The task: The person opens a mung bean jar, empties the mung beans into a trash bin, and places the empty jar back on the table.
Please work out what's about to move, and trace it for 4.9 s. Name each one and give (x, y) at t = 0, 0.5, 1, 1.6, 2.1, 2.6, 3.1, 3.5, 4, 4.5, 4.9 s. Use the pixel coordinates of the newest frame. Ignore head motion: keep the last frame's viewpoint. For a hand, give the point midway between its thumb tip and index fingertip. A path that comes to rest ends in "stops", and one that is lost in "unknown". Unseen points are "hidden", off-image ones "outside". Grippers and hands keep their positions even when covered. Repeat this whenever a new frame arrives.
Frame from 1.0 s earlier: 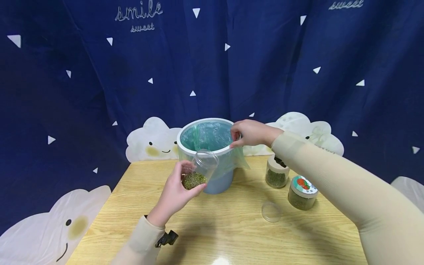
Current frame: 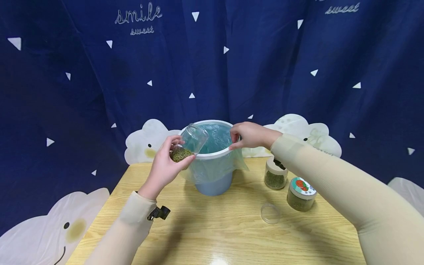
clear plastic jar: (188, 144) (185, 139) (181, 137) stops
left hand: (191, 148) (186, 141) (183, 139) stops

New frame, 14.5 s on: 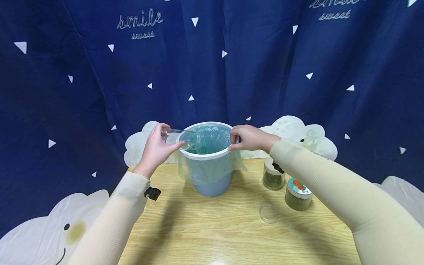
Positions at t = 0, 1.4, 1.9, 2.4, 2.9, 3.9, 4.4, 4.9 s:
left hand: (179, 135) (180, 130) (183, 130) (184, 129) (181, 132) (177, 138) (175, 140) (173, 143)
right hand: (233, 148) (233, 148) (233, 148) (233, 148) (233, 148) (233, 148) (235, 145) (245, 142)

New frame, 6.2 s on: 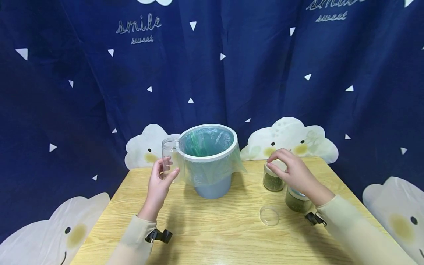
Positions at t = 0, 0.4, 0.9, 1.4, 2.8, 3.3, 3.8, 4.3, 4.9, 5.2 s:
clear plastic jar: (172, 156) (171, 167) (170, 180) (167, 188) (166, 194) stops
left hand: (176, 163) (178, 174) (175, 183) (172, 191) (169, 197) (170, 196) (170, 198) (169, 199) (164, 182) (171, 178)
right hand: (270, 164) (277, 174) (279, 182) (277, 191) (276, 195) (274, 196) (274, 196) (274, 197) (276, 192) (279, 187)

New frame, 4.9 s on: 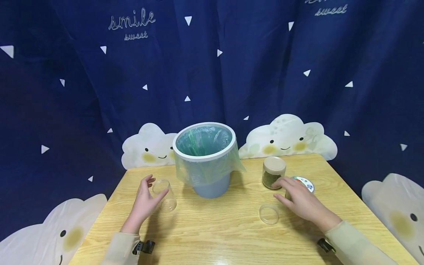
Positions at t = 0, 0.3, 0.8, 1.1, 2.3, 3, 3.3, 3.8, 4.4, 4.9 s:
mung bean jar with beige lid: (274, 173) (274, 173) (274, 173) (274, 173) (274, 173) (274, 173) (272, 173) (272, 172) (272, 169) (270, 162)
left hand: (161, 182) (168, 179) (184, 176) (196, 177) (232, 181) (240, 185) (240, 186) (239, 186) stops
right hand: (275, 191) (278, 186) (280, 178) (279, 175) (270, 164) (268, 167) (268, 167) (268, 167) (267, 164) (265, 153)

